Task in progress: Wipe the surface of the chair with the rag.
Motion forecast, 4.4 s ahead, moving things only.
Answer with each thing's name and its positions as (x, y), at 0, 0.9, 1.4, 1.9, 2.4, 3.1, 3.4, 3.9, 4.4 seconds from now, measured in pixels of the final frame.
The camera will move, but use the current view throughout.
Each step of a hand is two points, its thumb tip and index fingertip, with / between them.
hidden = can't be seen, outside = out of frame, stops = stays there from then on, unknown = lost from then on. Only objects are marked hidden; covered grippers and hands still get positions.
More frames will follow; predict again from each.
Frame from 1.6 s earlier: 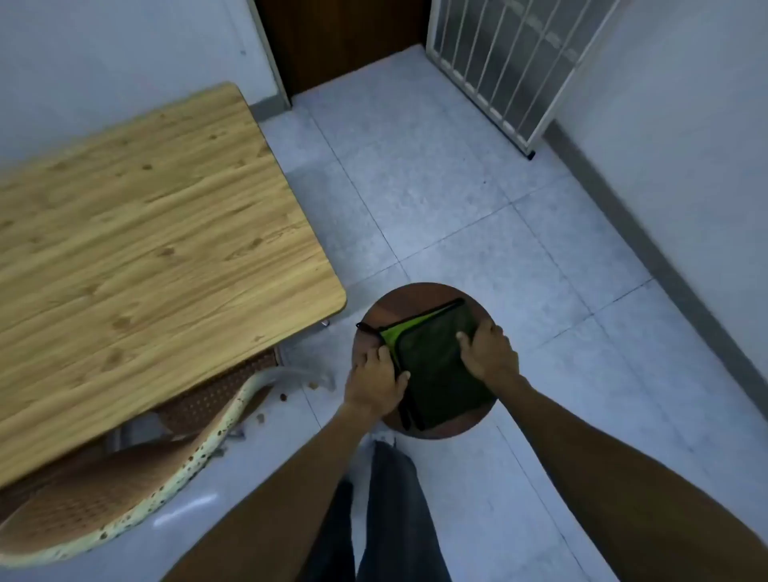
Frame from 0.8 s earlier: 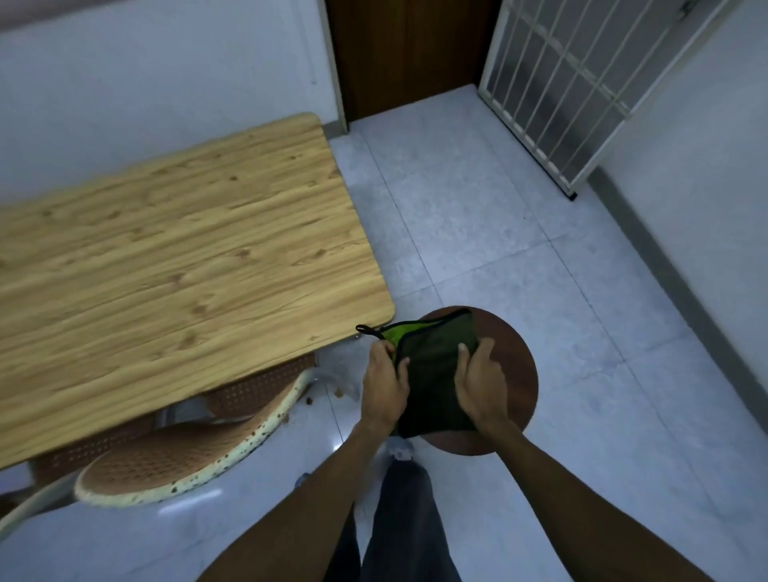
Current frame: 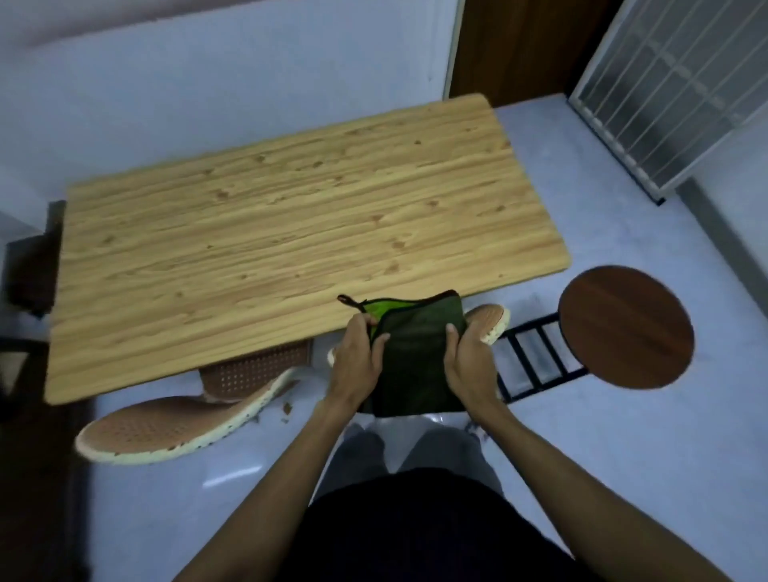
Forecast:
dark green rag: (415, 353) (384, 370) (355, 352) (346, 350) (390, 358) (385, 360) (429, 350) (481, 324) (484, 308)
left hand: (384, 332)/(374, 327) (345, 346)/(333, 332) (299, 337)/(302, 310) (293, 337)/(302, 306) (291, 337)/(302, 307) (327, 337)/(311, 317) (380, 346)/(363, 334) (378, 335)/(358, 343) (376, 342)/(351, 340)
right hand: (451, 325)/(467, 320) (386, 408)/(359, 380) (329, 363)/(328, 345) (326, 376)/(308, 344) (392, 394)/(365, 369) (392, 403)/(372, 357) (407, 382)/(430, 359) (472, 321)/(487, 308) (491, 292)/(482, 300)

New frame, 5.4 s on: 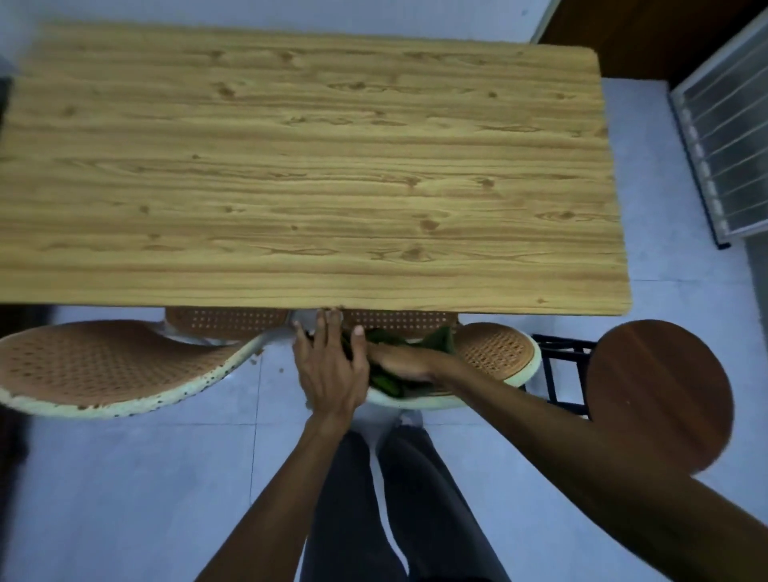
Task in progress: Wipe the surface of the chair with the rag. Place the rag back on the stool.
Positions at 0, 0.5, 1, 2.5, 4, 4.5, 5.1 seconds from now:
dark green rag: (402, 360) (467, 355) (408, 352) (453, 391) outside (18, 391) (74, 337)
left hand: (355, 328)/(333, 313) (354, 334)/(335, 320) (368, 346)/(344, 333) (442, 354)/(435, 339) outside outside outside/(22, 258)
right hand: (349, 347)/(344, 353) (428, 358)/(421, 349) (383, 347)/(396, 348) (508, 377)/(495, 368) outside/(25, 393) outside (26, 330)/(59, 309)

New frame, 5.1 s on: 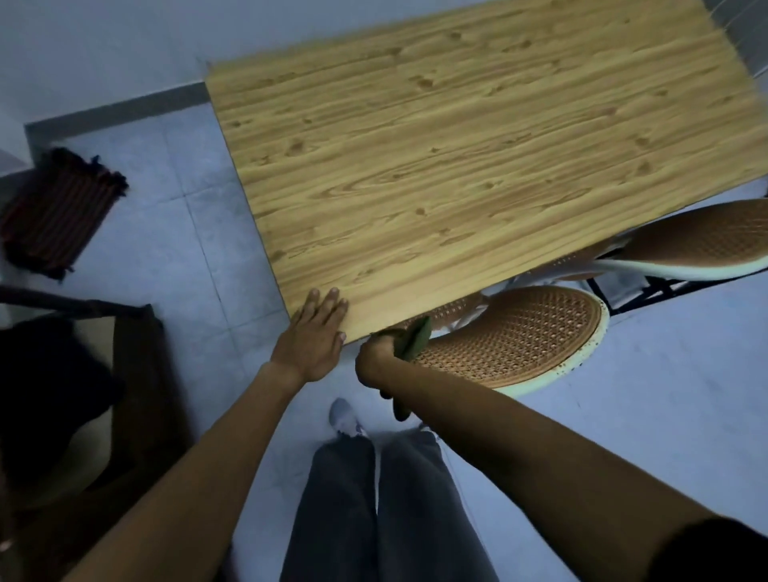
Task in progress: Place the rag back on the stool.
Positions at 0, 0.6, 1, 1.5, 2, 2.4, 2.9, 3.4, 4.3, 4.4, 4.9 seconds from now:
dark green rag: (408, 352) (517, 378) (426, 370) (510, 378) (546, 355) (574, 320) (570, 300) (523, 361) (539, 358) stops
left hand: (343, 329)/(342, 296) (342, 339)/(343, 301) (350, 338)/(343, 302) (396, 329)/(362, 302) (483, 361)/(448, 350) (475, 362)/(435, 342) (456, 365)/(427, 340) (463, 351)/(431, 332) (484, 334)/(462, 349) (511, 322)/(490, 343) (543, 331)/(536, 332)
right hand: (367, 363)/(367, 337) (545, 408)/(496, 375) (388, 397)/(380, 375) (521, 409)/(506, 369) (532, 351)/(566, 338) (579, 302)/(572, 279) (569, 285)/(554, 285) (478, 366)/(462, 356) (521, 406)/(495, 366) (526, 396)/(502, 364) (573, 354)/(559, 353)

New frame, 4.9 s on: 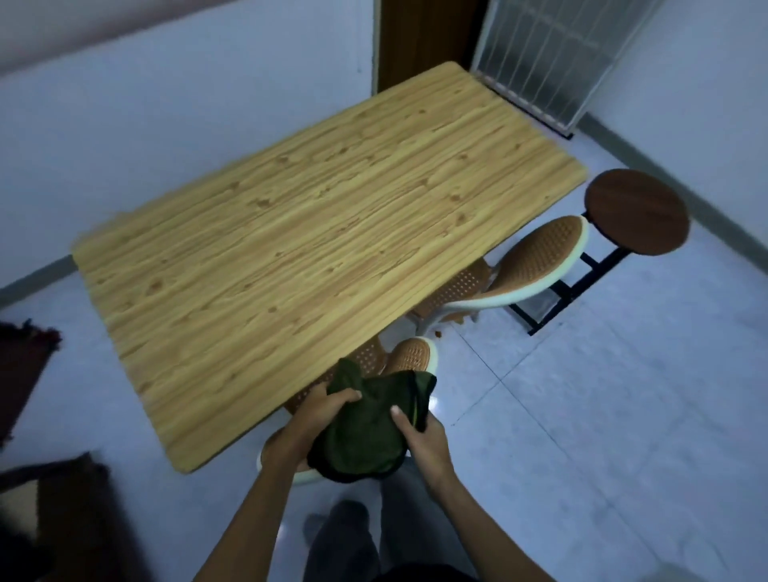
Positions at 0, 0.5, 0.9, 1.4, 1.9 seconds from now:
dark green rag: (370, 421) (557, 363) (702, 290) (695, 190) (665, 192)
left hand: (361, 394)/(361, 395) (534, 306)/(528, 297) (690, 228)/(673, 221) (678, 151)/(663, 164) (656, 156)/(626, 167)
right hand: (388, 408)/(388, 407) (611, 358)/(599, 380) (760, 287)/(745, 304) (740, 181)/(729, 195) (693, 187)/(691, 196)

